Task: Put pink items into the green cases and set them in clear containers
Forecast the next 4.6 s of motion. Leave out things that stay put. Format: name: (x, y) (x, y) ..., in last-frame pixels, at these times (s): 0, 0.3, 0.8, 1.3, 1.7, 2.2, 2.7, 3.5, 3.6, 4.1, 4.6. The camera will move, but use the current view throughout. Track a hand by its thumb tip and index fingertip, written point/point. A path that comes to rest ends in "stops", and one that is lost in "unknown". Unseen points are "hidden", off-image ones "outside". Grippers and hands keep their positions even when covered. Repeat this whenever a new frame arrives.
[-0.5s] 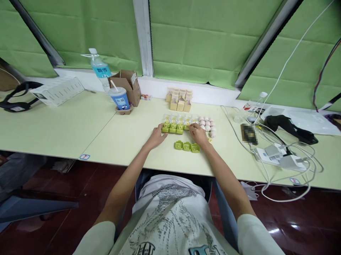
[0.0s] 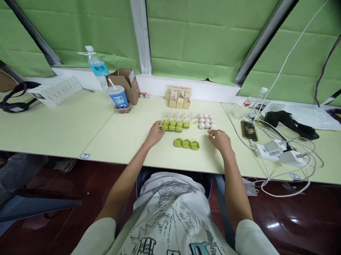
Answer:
green case: (178, 143) (178, 143) (178, 143) (176, 139) (176, 137) (181, 138) (180, 141) (184, 139) (185, 139) (188, 136) (184, 139)
left hand: (163, 130)/(162, 122) (163, 130)/(162, 123) (171, 133)/(173, 127) (178, 144)/(182, 135) (179, 141)/(181, 129) (185, 144)/(185, 128) (184, 147)/(186, 129) (184, 143)/(186, 128) (185, 143)/(187, 128) (182, 133)/(182, 129) (184, 130)/(178, 136)
right hand: (208, 135)/(208, 133) (209, 138)/(207, 137) (210, 137)/(206, 134) (209, 137)/(206, 135) (207, 133)/(204, 132) (187, 141)/(185, 143) (186, 143)/(182, 145) (185, 139)/(185, 133) (184, 139)/(184, 134) (187, 136)/(187, 132) (183, 139)/(185, 135)

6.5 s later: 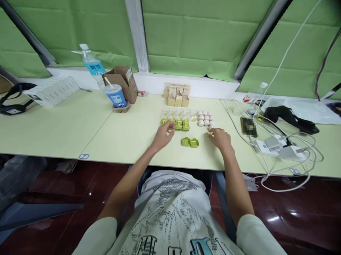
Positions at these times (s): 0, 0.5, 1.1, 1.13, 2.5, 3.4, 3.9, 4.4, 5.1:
green case: (185, 142) (185, 142) (187, 135) (187, 134) (183, 133) (184, 137) (182, 137) (200, 126) (195, 127)
left hand: (174, 132)/(176, 126) (185, 146)/(188, 138) (185, 140)/(187, 129) (185, 140)/(187, 129) (184, 139)/(184, 127) (184, 130)/(180, 137) (182, 128)/(178, 132) (160, 124)/(160, 122) (163, 130)/(164, 124)

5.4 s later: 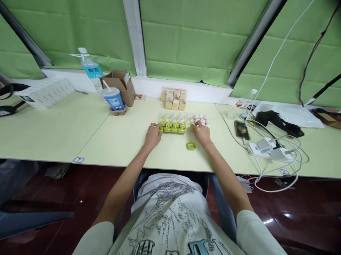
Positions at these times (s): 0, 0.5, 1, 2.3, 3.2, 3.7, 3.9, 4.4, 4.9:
green case: (191, 146) (191, 146) (191, 146) (191, 146) (191, 146) (191, 146) (191, 146) (191, 146) (184, 136)
small gold ring clip: hidden hidden hidden hidden hidden hidden hidden (202, 132) (193, 135)
left hand: (160, 132)/(162, 129) (160, 132)/(160, 129) (160, 132)/(161, 129) (158, 131)/(160, 126) (173, 140)/(177, 136) (174, 140)/(177, 132) (173, 140)/(176, 133) (184, 147)/(188, 139) (186, 143)/(186, 135)
right hand: (192, 129)/(191, 127) (194, 130)/(191, 127) (192, 129)/(189, 129) (186, 133)/(185, 134) (200, 138)/(197, 135) (203, 140)/(200, 139) (203, 139)/(200, 139) (203, 133)/(199, 132) (195, 135)/(193, 136)

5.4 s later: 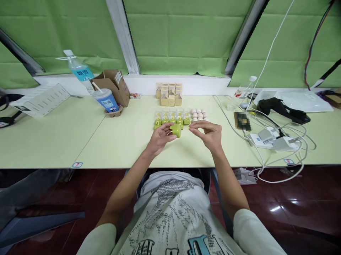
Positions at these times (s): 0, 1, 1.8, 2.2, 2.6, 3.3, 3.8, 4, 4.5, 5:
green case: (176, 130) (178, 134) (179, 136) (180, 136) (182, 139) (180, 139) (177, 140) (176, 140) (176, 138) (192, 127)
small gold ring clip: (188, 128) hidden hidden (181, 136) hidden hidden hidden hidden hidden (191, 123)
left hand: (177, 137)/(175, 125) (176, 134)/(182, 130) (178, 134)/(182, 138) (178, 135)/(180, 129) (179, 139)/(179, 131) (180, 135)/(178, 135) (178, 134)/(173, 134) (178, 134)/(173, 134) (177, 132)/(174, 133) (154, 129)/(153, 124)
right hand: (189, 129)/(190, 129) (183, 136)/(179, 139) (181, 138)/(178, 142) (182, 136)/(182, 127) (180, 143)/(181, 134) (177, 140)/(180, 135) (173, 141)/(176, 137) (174, 141)/(176, 136) (178, 143)/(176, 135) (192, 129)/(193, 125)

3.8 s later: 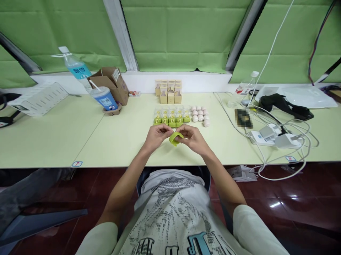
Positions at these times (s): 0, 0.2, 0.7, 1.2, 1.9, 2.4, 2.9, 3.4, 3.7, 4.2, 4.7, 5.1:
green case: (176, 139) (175, 138) (175, 137) (192, 125) (187, 124) stops
left hand: (177, 132)/(172, 132) (177, 132)/(172, 132) (176, 130)/(173, 131) (153, 127)/(152, 122) (155, 128)/(154, 124) (155, 128)/(154, 124) (155, 128)/(154, 124) (154, 128)/(154, 124) (154, 128)/(154, 124) (147, 128)/(147, 124) (147, 118)/(144, 114) (144, 113)/(145, 119)
right hand: (172, 140)/(176, 135) (173, 139)/(175, 135) (177, 141)/(175, 133) (191, 126)/(193, 123) (190, 127)/(191, 127) (190, 128)/(187, 128) (192, 128)/(187, 128) (193, 128)/(188, 128) (195, 126)/(190, 125) (202, 122)/(209, 115) (216, 105)/(213, 113) (220, 105)/(217, 108)

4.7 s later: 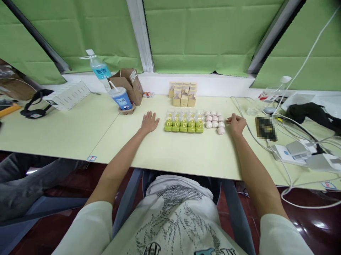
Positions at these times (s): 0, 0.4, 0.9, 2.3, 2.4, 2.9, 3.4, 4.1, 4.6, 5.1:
green case: (191, 129) (191, 129) (191, 129) (191, 129) (191, 129) (191, 129) (191, 129) (191, 129) (191, 131) (193, 141)
green case: (176, 128) (176, 128) (176, 128) (176, 128) (176, 128) (176, 128) (176, 128) (176, 128) (176, 130) (176, 140)
green case: (183, 129) (183, 129) (183, 129) (183, 129) (183, 129) (183, 129) (183, 129) (184, 129) (184, 131) (184, 141)
green case: (176, 123) (176, 123) (176, 123) (176, 123) (176, 123) (176, 123) (176, 123) (177, 123) (177, 125) (177, 135)
green case: (184, 123) (184, 123) (184, 123) (184, 123) (184, 123) (184, 123) (184, 123) (184, 124) (184, 126) (185, 135)
green case: (191, 123) (191, 123) (191, 123) (191, 123) (191, 123) (191, 123) (191, 123) (191, 125) (191, 126) (193, 135)
left hand: (159, 120)/(156, 115) (157, 115)/(157, 120) (163, 115)/(162, 122) (174, 127)/(175, 122) (175, 127)/(176, 122) (176, 127)/(177, 122) (176, 127)/(177, 123) (178, 130)/(177, 124) (178, 133)/(177, 125) (178, 143)/(177, 134)
right hand: (235, 111)/(230, 120) (239, 111)/(235, 114) (220, 116)/(224, 118) (192, 130)/(193, 122) (191, 130)/(192, 122) (186, 130)/(187, 122) (190, 129)/(191, 120) (185, 131)/(187, 123) (186, 134)/(187, 125) (186, 144)/(188, 134)

